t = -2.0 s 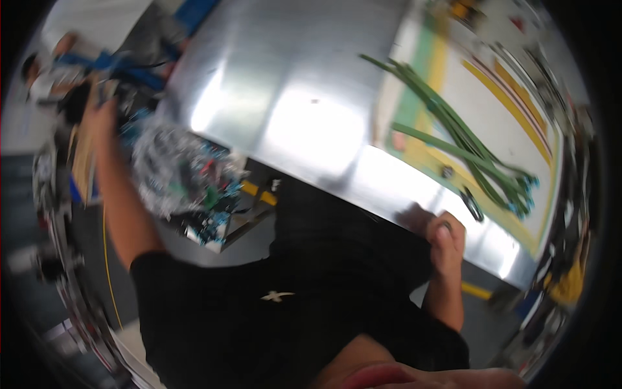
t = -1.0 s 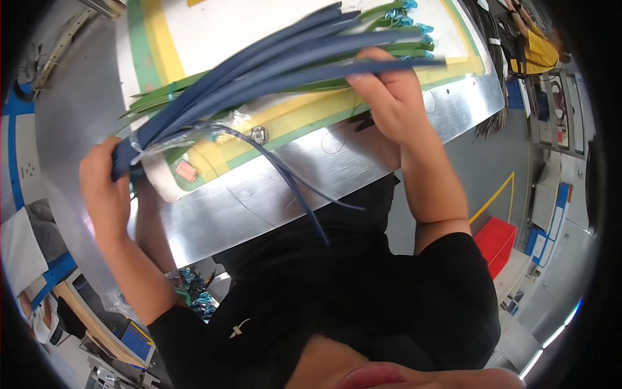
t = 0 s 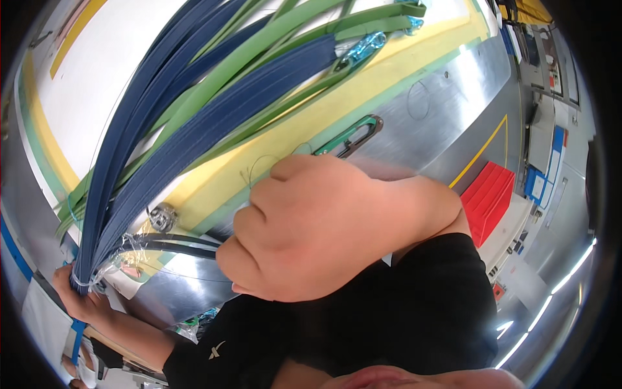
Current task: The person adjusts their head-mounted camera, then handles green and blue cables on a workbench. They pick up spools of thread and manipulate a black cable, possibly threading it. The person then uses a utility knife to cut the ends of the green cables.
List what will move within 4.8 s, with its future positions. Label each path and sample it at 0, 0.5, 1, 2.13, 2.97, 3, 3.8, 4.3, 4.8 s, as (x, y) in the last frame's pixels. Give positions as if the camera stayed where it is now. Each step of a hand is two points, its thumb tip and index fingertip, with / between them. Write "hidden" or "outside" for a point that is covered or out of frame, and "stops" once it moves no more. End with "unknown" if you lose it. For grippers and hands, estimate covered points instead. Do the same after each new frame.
bundle of navy blue straps: (160, 122) (149, 126) hidden (125, 308) (139, 303) stops
metal bobbin with blue thread: (271, 239) (286, 237) (303, 235) (274, 109) hidden hidden (194, 319) (188, 318) (274, 336)
right hand: (265, 260)/(283, 240) (272, 261)/(287, 240) (260, 262)/(300, 215) (249, 132)/(272, 111) (236, 340)/(249, 312) (242, 333)/(255, 307) (406, 299)/(391, 291) unknown

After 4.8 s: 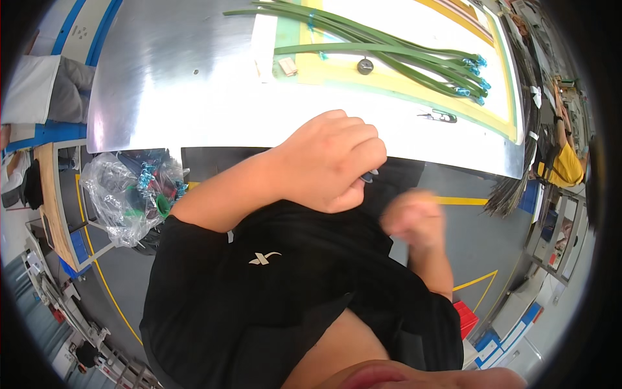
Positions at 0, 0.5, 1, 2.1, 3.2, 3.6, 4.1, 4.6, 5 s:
metal bobbin with blue thread: (368, 175) hidden hidden (346, 153) (375, 191) (384, 203) (373, 192) (358, 183) (358, 178)
left hand: (347, 173)/(361, 164) (373, 182)/(380, 167) (365, 175)/(367, 153) (343, 166)/(346, 149) (359, 176)/(369, 165) (367, 196)/(386, 191) (358, 188)/(374, 182) (344, 182)/(359, 171) (358, 195)/(377, 186)
right hand: (434, 211)/(416, 214) (479, 204)/(454, 177) (577, 193)/(569, 154) (570, 237)/(572, 227) (535, 222)/(529, 229) (412, 228)/(402, 214) (515, 234)/(510, 225) (508, 248)/(508, 247) (397, 214)/(382, 217)

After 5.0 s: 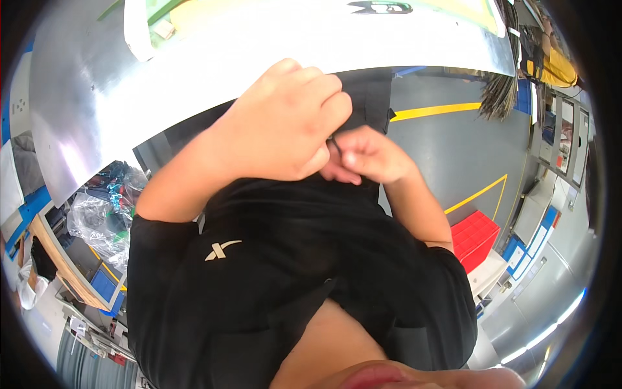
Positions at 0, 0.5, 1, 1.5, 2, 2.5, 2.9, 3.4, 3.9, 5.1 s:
metal bobbin with blue thread: (292, 115) (289, 108) (286, 101) (290, 106) (294, 111) (298, 116) (313, 120) (302, 112) (273, 110) (318, 129)
left hand: (304, 135)/(322, 117) (292, 125)/(304, 106) (269, 109)/(279, 89) (298, 124)/(313, 106) (302, 126)/(317, 109) (278, 119)/(290, 102) (292, 122)/(304, 105) (283, 118)/(293, 99) (258, 119)/(264, 98) (296, 131)/(309, 112)
right hand: (367, 143)/(352, 151) (489, 118)/(480, 106) (509, 156)/(506, 151) (403, 125)/(402, 133) (397, 133)/(363, 108) (507, 140)/(505, 137) (378, 127)/(368, 136) (481, 104)/(468, 93) (496, 148)/(495, 148) (368, 141)/(343, 137)

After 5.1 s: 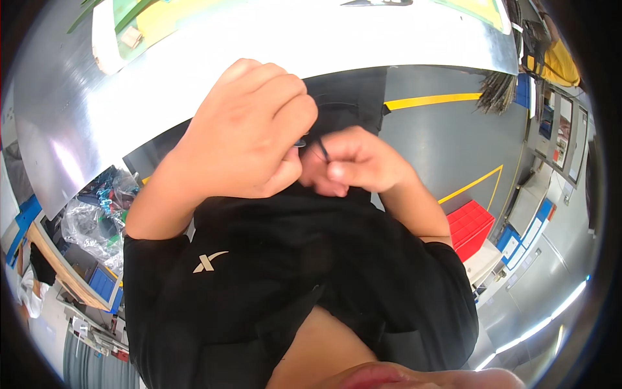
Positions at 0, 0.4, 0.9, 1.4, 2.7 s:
metal bobbin with blue thread: (300, 142) (269, 132) (272, 134) hidden (262, 129)
left hand: (276, 144)/(289, 125) (248, 138)/(256, 119) (250, 137)/(260, 117) (274, 141)/(289, 118) (228, 128)/(235, 107)
right hand: (358, 149)/(331, 143) (507, 136)/(504, 134) (437, 97)/(433, 99) (385, 110)/(361, 109) (506, 177)/(503, 171)

